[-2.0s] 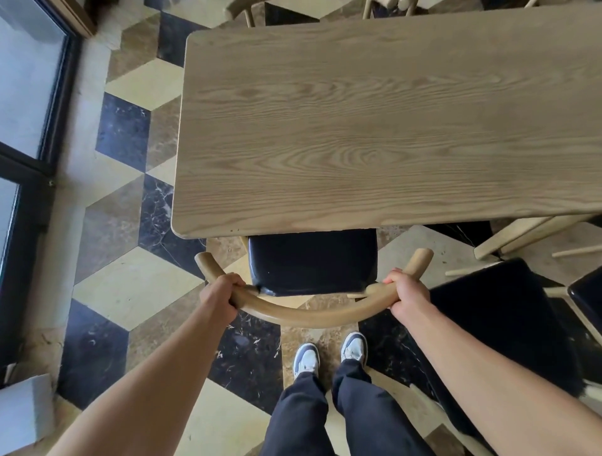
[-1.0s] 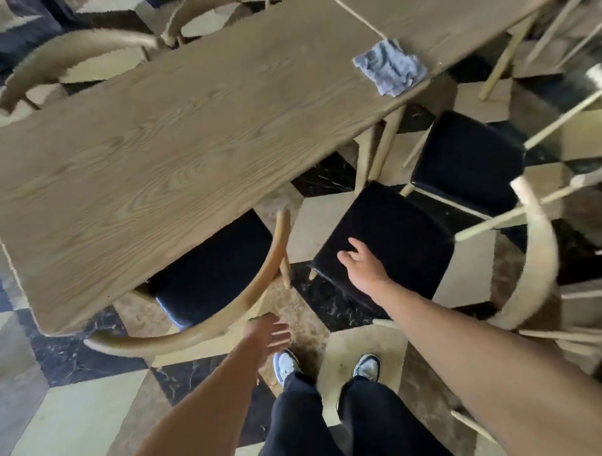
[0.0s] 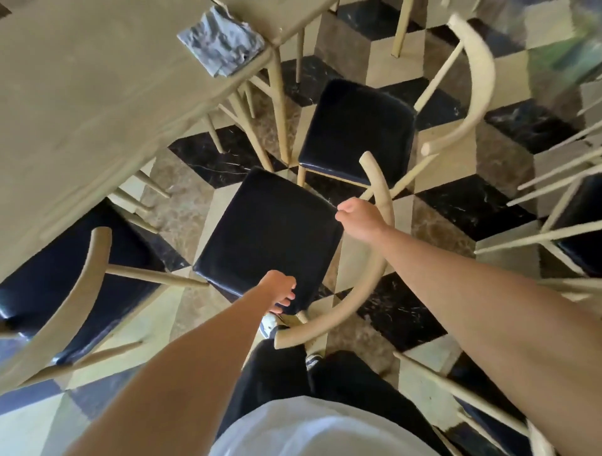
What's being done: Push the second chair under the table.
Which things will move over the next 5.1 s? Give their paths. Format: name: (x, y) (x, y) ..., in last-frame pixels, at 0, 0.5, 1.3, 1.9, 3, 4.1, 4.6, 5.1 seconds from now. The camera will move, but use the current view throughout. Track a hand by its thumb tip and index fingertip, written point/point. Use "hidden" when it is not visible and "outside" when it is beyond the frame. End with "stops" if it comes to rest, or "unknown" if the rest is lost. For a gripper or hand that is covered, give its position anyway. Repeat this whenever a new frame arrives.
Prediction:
wooden chair with black seat: (271, 240) (271, 240) (279, 241) (261, 222) (224, 196) (217, 192) (199, 186) (199, 186)
left hand: (292, 282)/(296, 289) (291, 275)/(293, 280) (311, 313)/(313, 324) (277, 287)/(270, 294) (164, 215)/(157, 230) (146, 217)/(171, 226) (305, 141)/(312, 160) (428, 100)/(421, 114)
right hand: (336, 210)/(337, 206) (340, 174)/(334, 174) (358, 187)/(367, 183) (347, 169)/(348, 165) (262, 129)/(271, 128) (257, 109)/(270, 127) (362, 106)/(357, 109) (468, 72)/(466, 76)

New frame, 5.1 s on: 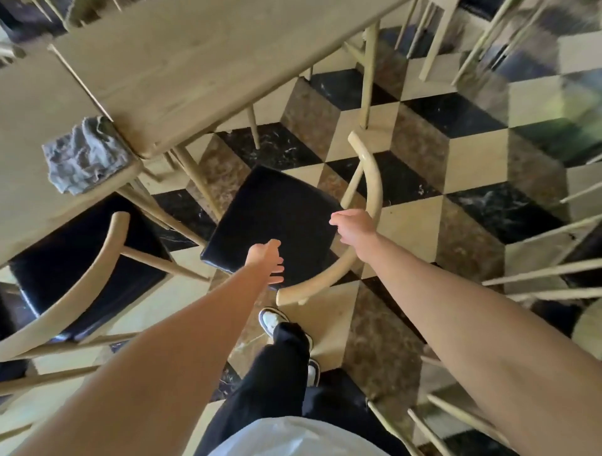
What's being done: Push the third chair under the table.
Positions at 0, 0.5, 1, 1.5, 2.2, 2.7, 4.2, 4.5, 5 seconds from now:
wooden chair with black seat: (275, 226) (275, 226) (275, 226) (285, 223) (282, 229) (291, 210) (273, 171) (269, 172) (268, 174)
left hand: (279, 244)/(280, 254) (292, 205)/(297, 207) (300, 230)/(302, 239) (323, 268)/(317, 302) (314, 275)/(307, 292) (311, 236)/(302, 246) (236, 157)/(224, 170) (233, 158)/(224, 171) (229, 152)/(222, 170)
right hand: (330, 217)/(333, 217) (345, 170)/(350, 174) (336, 172)/(335, 178) (360, 165)/(352, 129) (357, 170)/(360, 168) (365, 145)/(371, 148) (318, 102)/(322, 102) (313, 100)/(322, 99) (311, 99)/(321, 103)

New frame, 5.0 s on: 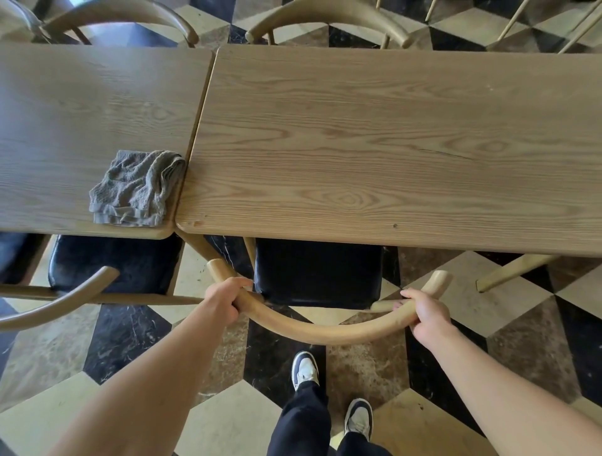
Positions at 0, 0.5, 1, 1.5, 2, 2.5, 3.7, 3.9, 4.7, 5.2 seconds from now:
wooden chair with black seat: (115, 266) (115, 266) (115, 266) (115, 266) (115, 266) (115, 266) (115, 266) (115, 266) (105, 257) (122, 257)
wooden chair with black seat: (319, 275) (318, 272) (319, 266) (324, 256) stops
left hand: (255, 283)/(238, 287) (247, 287)/(241, 303) (256, 323)/(253, 323) (211, 383)/(219, 384) outside outside outside outside outside outside
right hand: (400, 292)/(413, 297) (389, 300)/(399, 311) (393, 324)/(392, 333) (365, 345)/(364, 333) (168, 357)/(187, 362) (46, 355)/(74, 334) outside outside (19, 297)/(73, 305) (56, 297)/(94, 296)

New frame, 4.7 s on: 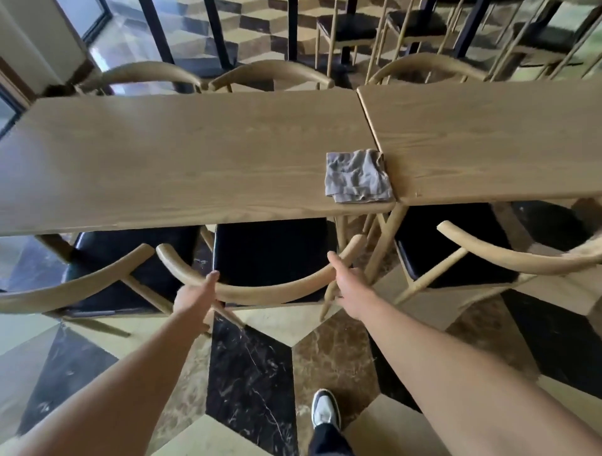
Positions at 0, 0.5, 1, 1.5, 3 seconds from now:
left hand: (217, 272)/(211, 298) (224, 282)/(217, 284) (214, 254)/(186, 264) (359, 236)/(342, 248) (467, 236)/(462, 249)
right hand: (327, 253)/(339, 271) (320, 267)/(333, 271) (348, 244)/(354, 262) (440, 241)/(439, 256) (590, 241)/(596, 267)

